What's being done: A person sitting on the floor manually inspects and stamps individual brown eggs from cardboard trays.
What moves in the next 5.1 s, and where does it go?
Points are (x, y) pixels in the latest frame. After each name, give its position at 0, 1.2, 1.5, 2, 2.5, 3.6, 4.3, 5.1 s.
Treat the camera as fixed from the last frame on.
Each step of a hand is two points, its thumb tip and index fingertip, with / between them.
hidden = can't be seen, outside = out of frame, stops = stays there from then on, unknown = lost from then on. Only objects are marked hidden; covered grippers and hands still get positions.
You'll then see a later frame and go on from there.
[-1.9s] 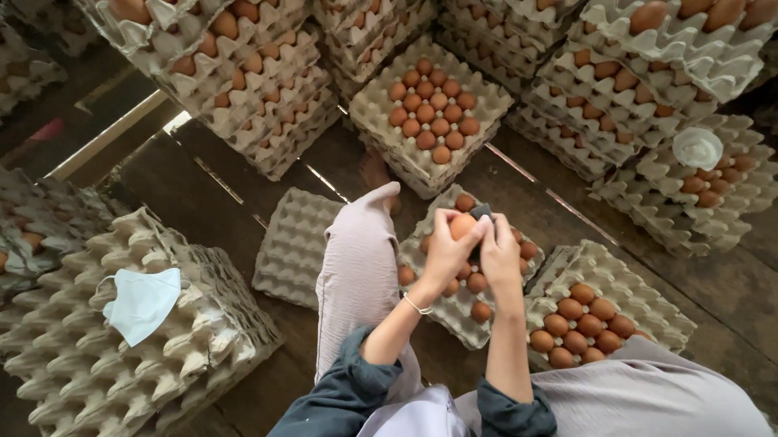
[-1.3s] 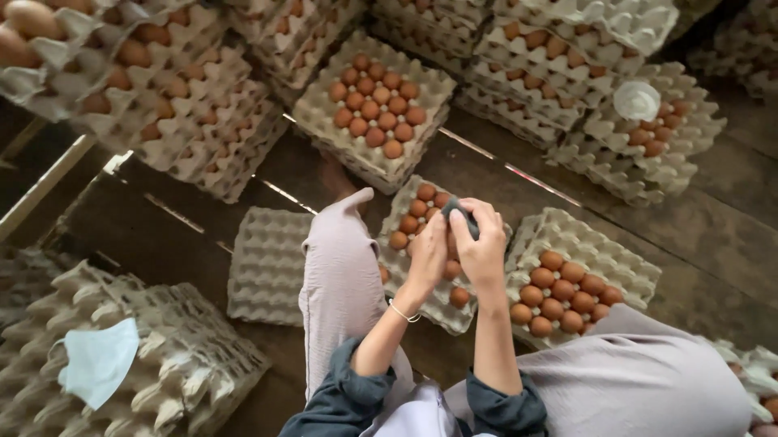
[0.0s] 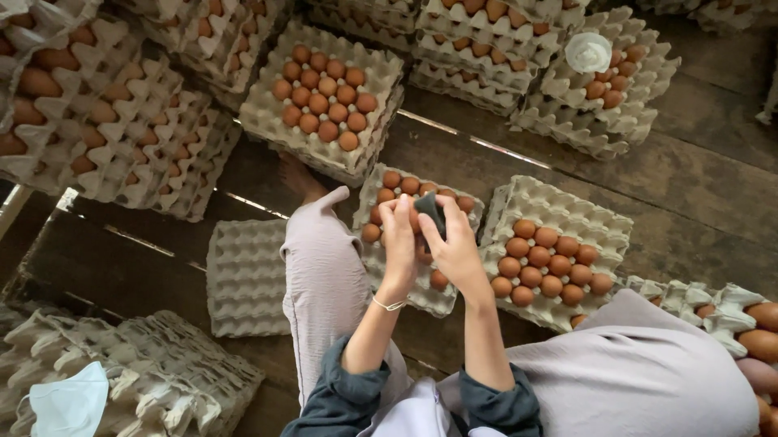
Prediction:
dark scrubbing pad: (430, 211) (429, 215) (447, 206) (427, 221) (438, 208) (435, 220) (467, 248) (568, 286)
brown egg: (413, 218) (418, 229) (428, 222) (414, 224) (422, 223) (420, 231) (451, 231) (515, 279)
left hand: (406, 189)/(409, 197) (412, 206)/(432, 206) (422, 212)/(437, 235) (402, 197)/(418, 209) (420, 199)/(418, 206) (415, 202)/(427, 208) (439, 201)/(447, 209) (454, 218)/(454, 216)
right hand: (417, 211)/(426, 195) (417, 218)/(420, 190) (437, 208)/(437, 196) (411, 225)/(412, 189) (425, 214)/(429, 195) (417, 229)/(424, 194) (444, 254)/(450, 217) (552, 283)/(566, 284)

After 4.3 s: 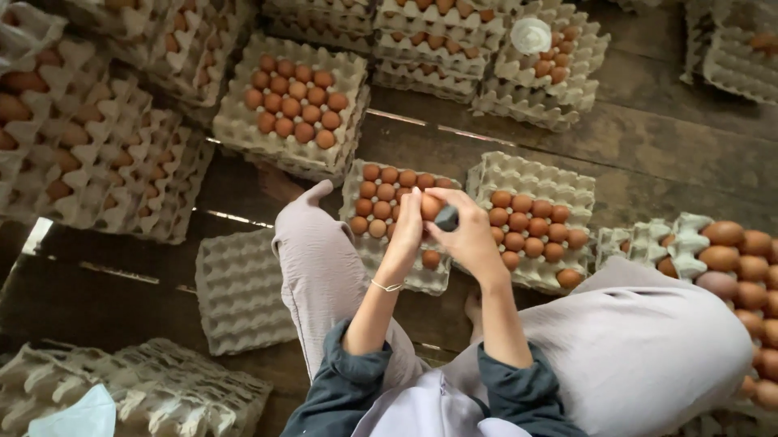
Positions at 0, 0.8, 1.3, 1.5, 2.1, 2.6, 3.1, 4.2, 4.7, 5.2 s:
dark scrubbing pad: (446, 218) (545, 250) (529, 267) (550, 262) (537, 266) (531, 252) (433, 231) (396, 212) (394, 215) (392, 219)
brown egg: (429, 205) (503, 247) (532, 264) (541, 269) (538, 271) (524, 265) (509, 258) stops
pale beige egg: (378, 227) (378, 227) (378, 227) (378, 227) (378, 227) (378, 227) (378, 227) (378, 227) (385, 219) (392, 210)
left hand: (413, 185)/(422, 193) (430, 199)/(429, 199) (441, 205)/(442, 206) (442, 206)/(442, 206) (455, 206)/(451, 205) (445, 205)/(440, 204) (369, 204)/(368, 203) (328, 214)/(329, 216) (341, 213)/(340, 216) (377, 214)/(371, 220)
right hand: (426, 228)/(426, 193) (530, 250)/(543, 249) (521, 268)/(536, 269) (541, 262)/(555, 262) (530, 272)/(538, 270) (522, 254)/(532, 251) (425, 237)/(427, 225) (389, 222)/(386, 212) (371, 226)/(367, 220) (375, 235)/(364, 208)

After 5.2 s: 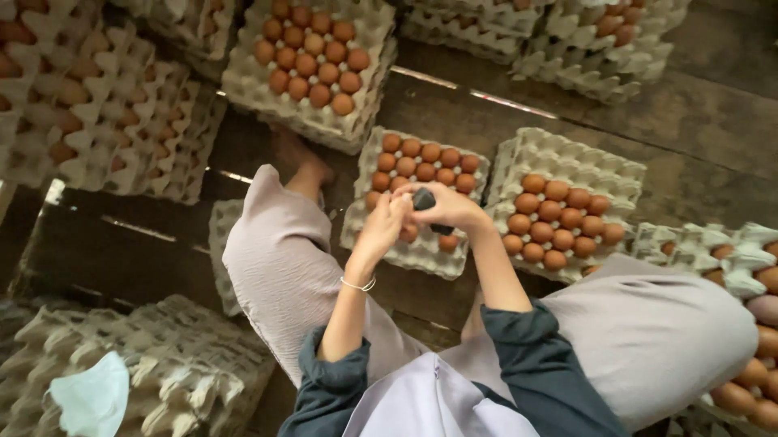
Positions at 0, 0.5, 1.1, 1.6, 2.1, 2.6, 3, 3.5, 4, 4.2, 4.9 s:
dark scrubbing pad: (425, 203) (483, 177) (478, 185) (454, 197) (451, 188) (444, 189) (445, 183) (447, 183) (426, 199) (432, 191) (432, 197)
pale beige egg: (421, 189) (433, 181) (447, 185) (432, 182) (422, 178) (422, 186) (421, 185) (427, 194) (407, 185) stops
left hand: (410, 197)/(402, 200) (425, 163)/(440, 174) (457, 181)/(461, 185) (437, 163)/(434, 171) (441, 167)/(416, 165) (428, 176)/(437, 183) (430, 173)/(412, 169) (436, 183)/(445, 191) (407, 171)/(404, 179) (416, 174)/(425, 188) (414, 171)/(418, 181)
right hand: (406, 219)/(395, 188) (475, 173)/(494, 152) (469, 181)/(465, 163) (447, 209)/(451, 176) (445, 194)/(445, 167) (444, 194)/(433, 158) (444, 185)/(438, 164) (446, 188)/(436, 153) (419, 207)/(426, 169) (430, 199)/(428, 162) (423, 203)/(430, 164)

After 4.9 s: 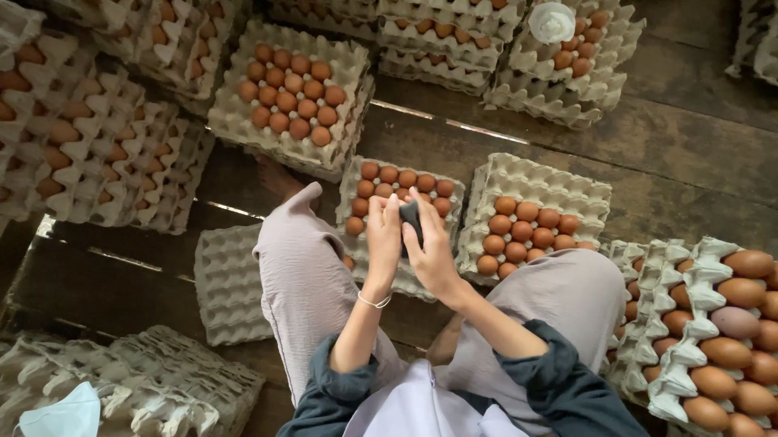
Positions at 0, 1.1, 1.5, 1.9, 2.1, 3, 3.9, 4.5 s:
dark scrubbing pad: (411, 218) (427, 208) (422, 201) (420, 215) (430, 204) (463, 217) (444, 209) (436, 207)
pale beige egg: (396, 210) (400, 210) (402, 210) hidden hidden hidden (434, 230) hidden
left hand: (395, 195)/(399, 204) (409, 201)/(419, 216) (425, 202)/(392, 198) (404, 199)/(422, 206) (411, 201)/(423, 220) (448, 200)/(457, 213) (431, 206)/(435, 202) (422, 199)/(428, 218)
right hand: (402, 224)/(408, 188) (424, 208)/(419, 178) (422, 205)/(415, 186) (416, 217)/(415, 186) (429, 209)/(422, 180) (462, 222)/(463, 191) (445, 214)/(439, 187) (430, 208)/(427, 179)

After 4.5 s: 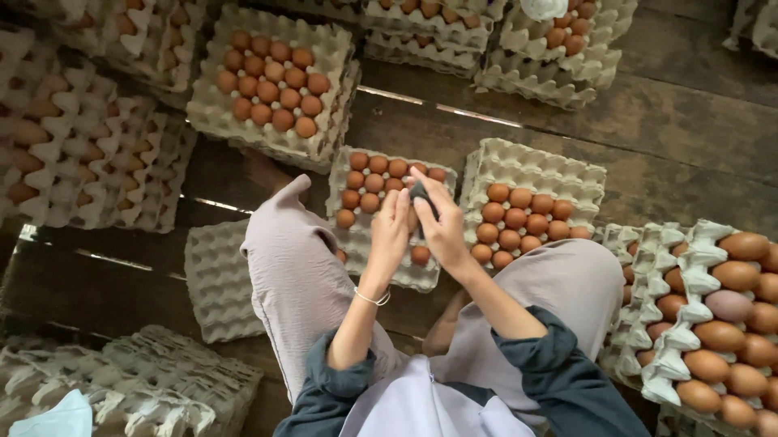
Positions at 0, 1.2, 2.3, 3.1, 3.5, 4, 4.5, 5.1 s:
dark scrubbing pad: (421, 197) (395, 200) (398, 204) (402, 207) (409, 196) (401, 204) (404, 202) (412, 190)
pale beige egg: hidden (375, 207) hidden (383, 202) (392, 206) (387, 203) (382, 201) (397, 204)
left hand: (406, 189)/(414, 208) (381, 192)/(365, 195) (378, 190)/(394, 195) (386, 186)/(384, 196) (413, 192)/(382, 191) (378, 184)/(395, 197) (394, 187)/(373, 191) (397, 191)/(396, 197)
right hand: (415, 198)/(410, 169) (393, 204)/(387, 174) (392, 204)/(389, 174) (390, 207)/(387, 175) (408, 194)/(392, 172) (392, 203)/(387, 172) (398, 199)/(392, 168) (409, 192)/(396, 167)

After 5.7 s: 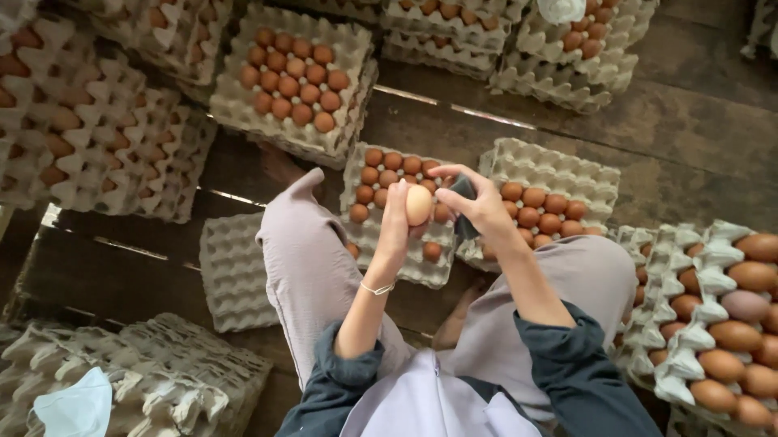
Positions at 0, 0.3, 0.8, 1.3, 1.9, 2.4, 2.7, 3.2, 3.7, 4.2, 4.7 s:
dark scrubbing pad: (463, 198) (475, 220) (525, 241) (625, 244) (560, 279) (532, 290) (522, 292) (549, 287) (535, 286) (553, 284) (562, 259)
pale beige egg: (417, 204) (446, 208) (492, 226) (612, 235) (554, 275) (542, 268) (542, 268) (542, 268) (542, 268) (542, 268) hidden
left hand: (399, 178)/(417, 190) (432, 179)/(446, 191) (495, 192)/(503, 215) (504, 180)/(512, 190) (511, 199)/(514, 201) (498, 190)/(499, 192) (493, 192)/(493, 194) (486, 214)/(480, 214) (487, 218)/(481, 218) (501, 223)/(493, 222) (514, 225)/(503, 222)
right hand: (439, 195)/(436, 172) (442, 232)/(443, 189) (494, 246)/(501, 207) (609, 235)/(631, 234) (553, 268)/(567, 274) (568, 297)/(566, 296) (549, 302)/(554, 298) (551, 273)/(561, 275) (559, 293)/(568, 292) (558, 267)/(562, 271) (556, 248)/(575, 246)

